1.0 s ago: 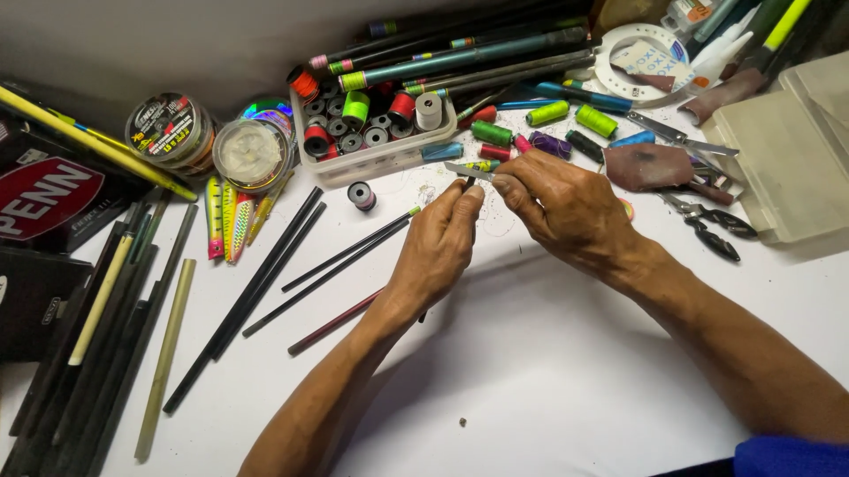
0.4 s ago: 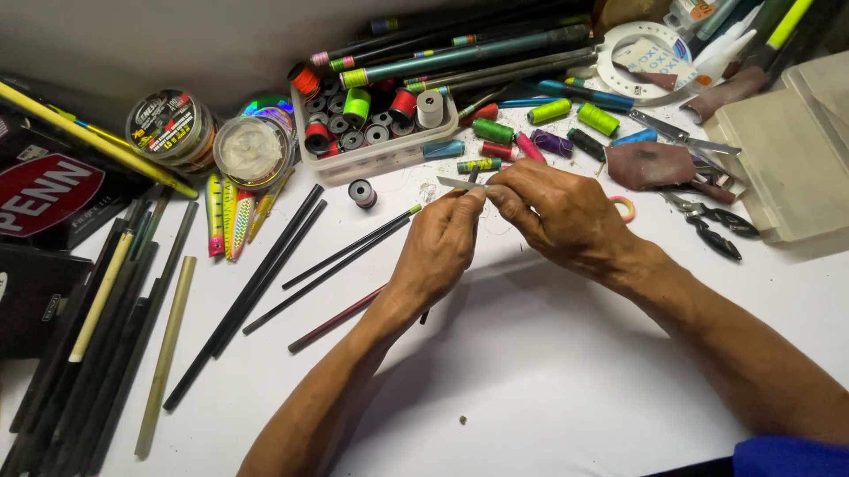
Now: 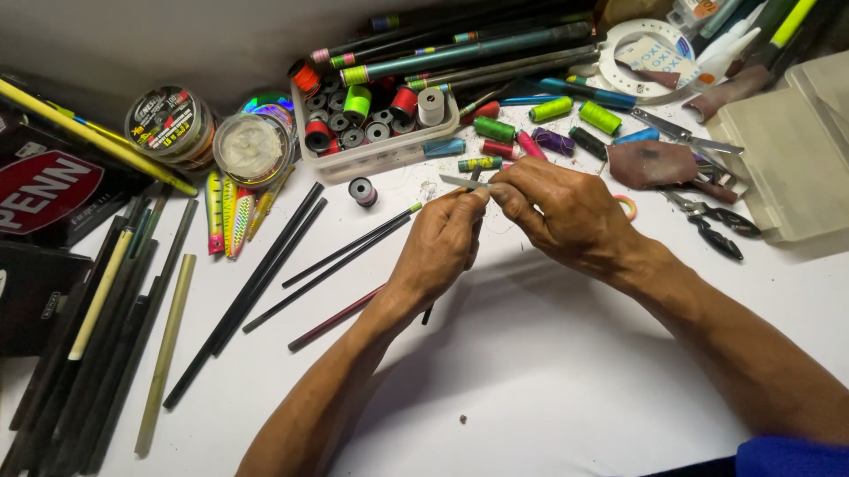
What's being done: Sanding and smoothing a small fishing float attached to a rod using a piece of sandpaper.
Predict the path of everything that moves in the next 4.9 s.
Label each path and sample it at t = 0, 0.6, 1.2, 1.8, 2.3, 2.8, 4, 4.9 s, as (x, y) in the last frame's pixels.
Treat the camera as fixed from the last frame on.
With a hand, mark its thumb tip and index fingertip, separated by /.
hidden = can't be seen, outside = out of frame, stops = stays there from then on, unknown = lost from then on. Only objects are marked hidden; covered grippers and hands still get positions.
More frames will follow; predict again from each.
thin black rod piece: (475, 176) (468, 184) (465, 186) (472, 175) (466, 192) (464, 190) (471, 173) (466, 188)
small metal blade: (468, 184) (473, 172) (474, 173) (467, 183) (483, 157) (473, 170) (464, 186) (471, 180)
left hand: (480, 184)/(480, 239) (481, 176)/(474, 234) (477, 184)/(486, 221) (480, 183)/(481, 224) (481, 184)/(477, 231) (482, 178)/(475, 231) (475, 179)/(482, 219) (473, 180)/(481, 230)
right hand: (492, 186)/(490, 191) (497, 178)/(496, 184) (495, 178)/(495, 184) (491, 182)/(496, 193) (507, 165)/(506, 174) (492, 175)/(496, 179) (489, 185)/(493, 192) (494, 182)/(499, 190)

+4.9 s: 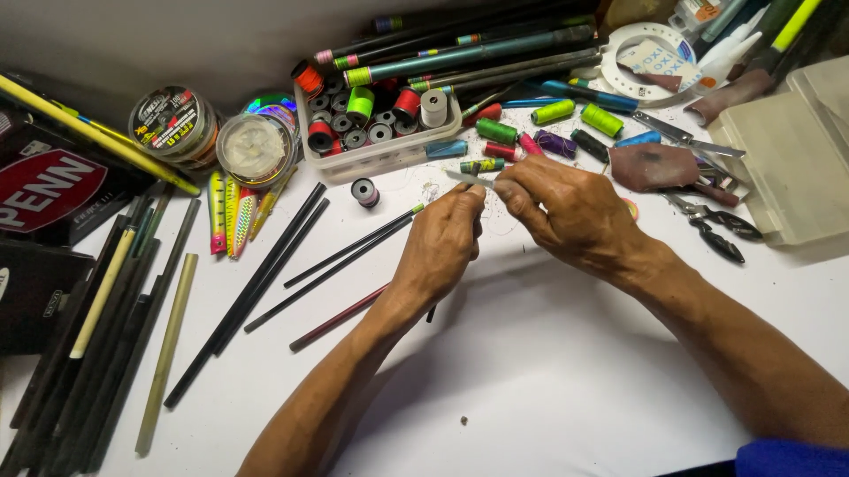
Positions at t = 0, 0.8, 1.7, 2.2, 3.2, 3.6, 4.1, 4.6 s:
thin black rod piece: (468, 188) (464, 188) (476, 178) (476, 184) (477, 184) (475, 183) (476, 181) (477, 173)
small metal blade: (474, 180) (496, 146) (472, 187) (481, 168) (494, 151) (482, 164) (490, 153) (470, 181)
left hand: (475, 181)/(483, 230) (477, 179)/(473, 243) (475, 195)/(491, 216) (476, 189)/(496, 215) (478, 189)/(495, 221) (479, 186)/(492, 227) (478, 185)/(488, 215) (476, 190)/(486, 220)
right hand: (497, 183)/(501, 191) (517, 152)/(523, 171) (498, 187)/(502, 197) (506, 175)/(507, 187) (517, 156)/(518, 167) (507, 171)/(507, 180) (513, 162)/(516, 172) (499, 188)/(501, 188)

